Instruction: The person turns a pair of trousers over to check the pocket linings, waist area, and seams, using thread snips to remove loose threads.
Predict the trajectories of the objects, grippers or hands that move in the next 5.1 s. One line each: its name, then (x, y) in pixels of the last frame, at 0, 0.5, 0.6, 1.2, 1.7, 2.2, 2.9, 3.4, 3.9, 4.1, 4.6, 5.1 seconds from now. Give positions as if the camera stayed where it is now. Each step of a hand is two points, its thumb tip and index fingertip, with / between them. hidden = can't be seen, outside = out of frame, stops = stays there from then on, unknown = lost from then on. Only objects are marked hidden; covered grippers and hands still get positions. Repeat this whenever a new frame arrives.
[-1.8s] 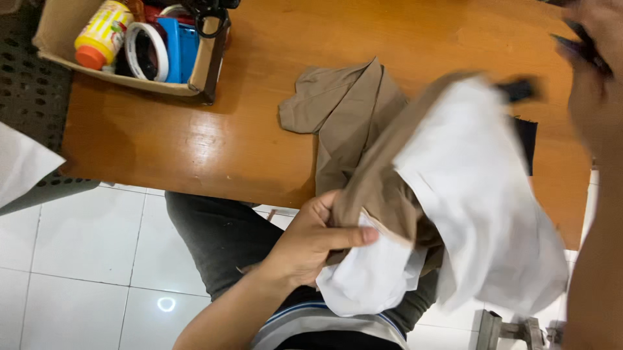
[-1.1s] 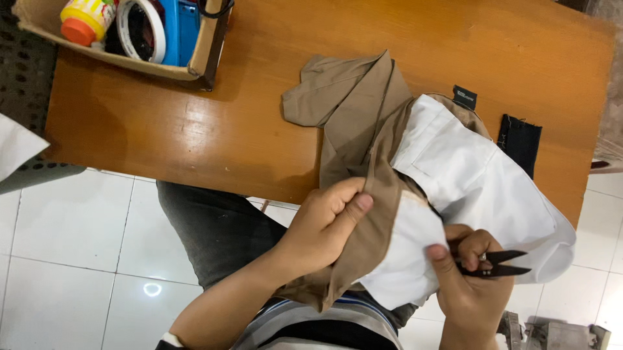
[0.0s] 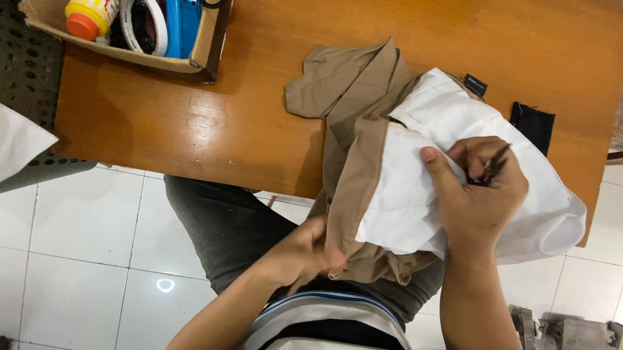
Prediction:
black thread snips: (492, 167) (480, 163) (485, 187) (416, 256) (390, 236) (418, 247) (455, 262) (470, 254) (541, 265) (511, 290) (451, 294) (395, 297)
left hand: (346, 254)/(358, 222) (334, 233)/(348, 237) (331, 226)/(346, 229) (315, 245)/(326, 174) (304, 240)/(316, 234) (275, 219)/(306, 199) (265, 206)/(284, 180) (353, 247)/(354, 264) (346, 235)/(360, 239) (358, 245)/(367, 252) (372, 250)/(344, 277) (380, 250)/(348, 278)
right hand: (429, 148)/(471, 180) (437, 138)/(463, 172) (463, 150)/(480, 195) (366, 229)/(413, 256) (346, 202)/(385, 237) (410, 234)/(463, 214) (402, 244)/(438, 274) (405, 239)/(448, 261) (491, 221)/(506, 255) (454, 293)/(472, 237) (500, 283)/(481, 289) (392, 299)/(402, 277)

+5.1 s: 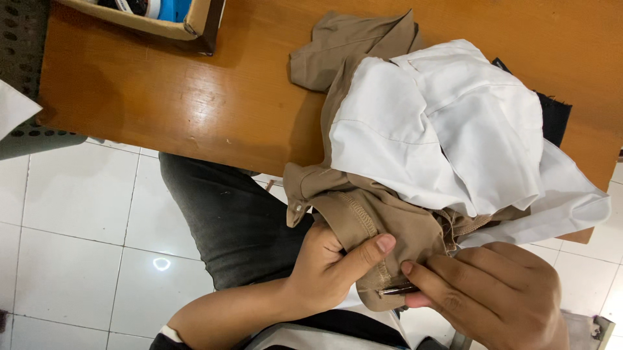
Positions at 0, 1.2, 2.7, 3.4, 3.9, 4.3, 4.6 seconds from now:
black thread snips: (401, 289) (393, 276) (384, 265) (380, 261) (383, 263) (536, 250) (509, 235)
left hand: (388, 239)/(352, 266) (387, 228)/(350, 257) (382, 216)/(339, 243) (379, 214)/(343, 240) (380, 213)/(337, 240) (375, 212)/(333, 239) (371, 209)/(334, 241)
right hand: (397, 290)/(410, 268) (392, 277)/(399, 263) (385, 268)/(390, 249) (379, 267)/(386, 246) (382, 267)/(389, 247) (591, 300)/(512, 240) (401, 235)/(398, 232)

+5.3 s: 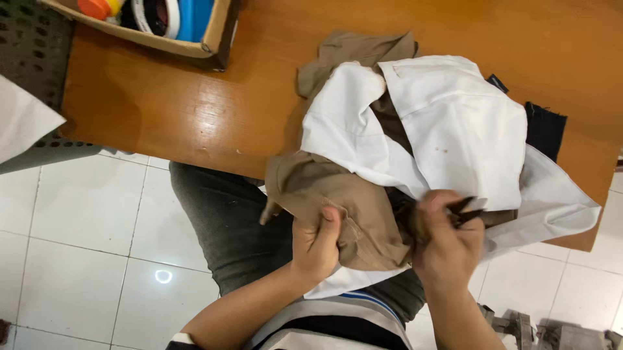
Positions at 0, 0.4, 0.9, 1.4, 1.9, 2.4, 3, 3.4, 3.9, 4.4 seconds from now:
black thread snips: (461, 211) (401, 214) (411, 211) (420, 215) (430, 220) (441, 224) (469, 196) (463, 192) (498, 262) (456, 252)
left hand: (329, 209)/(328, 232) (316, 217)/(341, 199) (353, 217)/(352, 200) (361, 233)/(359, 223) (349, 214)/(316, 250) (339, 206)/(324, 236) (347, 230)/(343, 230) (369, 213)/(358, 219) (358, 194)/(330, 227) (379, 201)/(351, 231)
right hand: (424, 206)/(428, 209) (368, 200)/(367, 208) (388, 198)/(384, 213) (412, 190)/(414, 194) (370, 256)/(424, 232) (392, 247)/(434, 217) (424, 179)/(455, 209) (419, 176)/(449, 205) (476, 229)/(491, 251) (391, 258)/(407, 235)

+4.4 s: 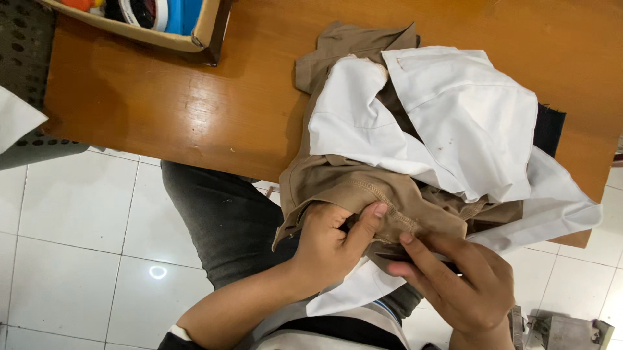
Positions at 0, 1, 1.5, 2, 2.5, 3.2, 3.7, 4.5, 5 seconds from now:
brown trousers with white pocket linings: (411, 165) (412, 167) (412, 168) (412, 167) (375, 155) (356, 146) (361, 149) (401, 122) (374, 119)
black thread snips: (459, 257) (389, 240) (396, 239) (504, 230) (473, 222) (444, 207) (505, 222) (509, 239) (508, 227)
left hand: (380, 205)/(351, 236) (380, 203)/(341, 235) (377, 203)/(335, 237) (357, 208)/(349, 200) (224, 121)/(220, 102) (225, 143)/(198, 116) (222, 123)/(190, 100) (276, 122)/(230, 64) (357, 189)/(355, 158)
right hand: (390, 262)/(408, 239) (391, 246)/(403, 228) (396, 250)/(404, 226) (475, 228)/(484, 233) (440, 193)/(466, 223) (425, 186)/(437, 211) (492, 192)/(495, 224) (491, 216)/(506, 248) (504, 210)/(501, 220)

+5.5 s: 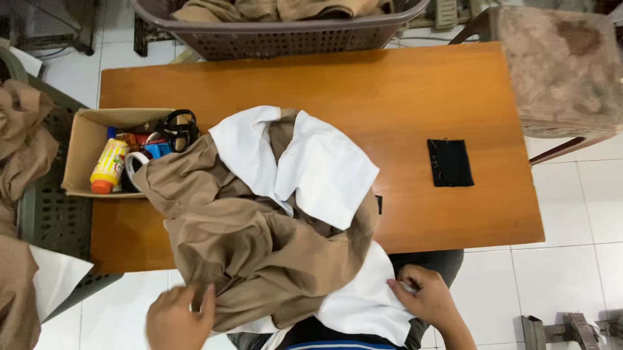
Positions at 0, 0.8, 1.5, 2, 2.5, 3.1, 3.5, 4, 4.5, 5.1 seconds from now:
brown trousers with white pocket linings: (277, 228) (266, 230) (283, 233) (275, 237) (264, 248) (265, 245) (277, 243) (277, 238) (273, 243) (275, 233)
black thread snips: (446, 234) (426, 218) hidden hidden (418, 239) (418, 239) (423, 227) (427, 218) (426, 273) (363, 284)
left hand: (211, 289)/(200, 290) (182, 303)/(174, 314) (264, 293)/(242, 265) (285, 205)/(294, 193) (300, 219)/(306, 210) (320, 225)/(333, 214) (327, 250)/(335, 230) (313, 243)/(322, 222) (326, 242)/(323, 240) (334, 259)/(335, 256)
right hand: (391, 281)/(409, 290) (397, 213)/(411, 191) (387, 194)/(388, 167) (375, 200)/(371, 195) (318, 240)/(319, 225) (354, 236)/(350, 237) (429, 220)/(413, 235) (422, 225)/(431, 213) (419, 277)/(428, 251) (361, 291)/(368, 271)

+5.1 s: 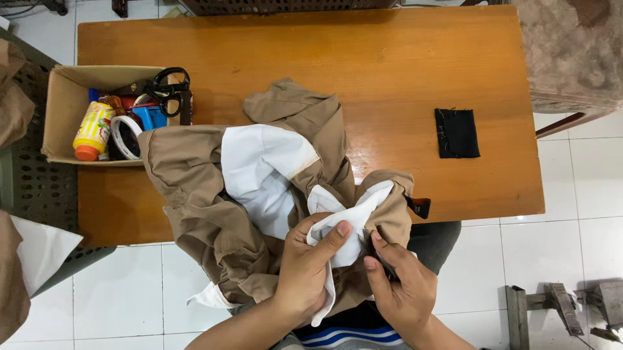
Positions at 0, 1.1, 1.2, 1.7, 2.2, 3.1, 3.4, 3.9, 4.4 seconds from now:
brown trousers with white pocket linings: (282, 199) (283, 197) (282, 197) (283, 197) (283, 197) (285, 203) (285, 205) (294, 206) (303, 210)
black thread snips: (376, 251) (372, 245) (383, 250) (372, 247) (370, 247) (451, 232) (389, 230) (450, 203) (469, 201)
left hand: (346, 225)/(345, 223) (346, 225)/(345, 223) (345, 225)/(346, 225) (345, 226)/(345, 226) (345, 224)/(345, 224) (335, 216)/(336, 216) (358, 238)/(347, 194) (311, 183)/(316, 165) (368, 126)/(353, 109)
right hand: (371, 259)/(379, 238) (368, 252)/(373, 236) (376, 252)/(383, 234) (367, 255)/(374, 238) (366, 253)/(372, 239) (427, 214)/(426, 223) (351, 239)/(360, 207) (424, 187)/(423, 212) (428, 193)/(433, 189)

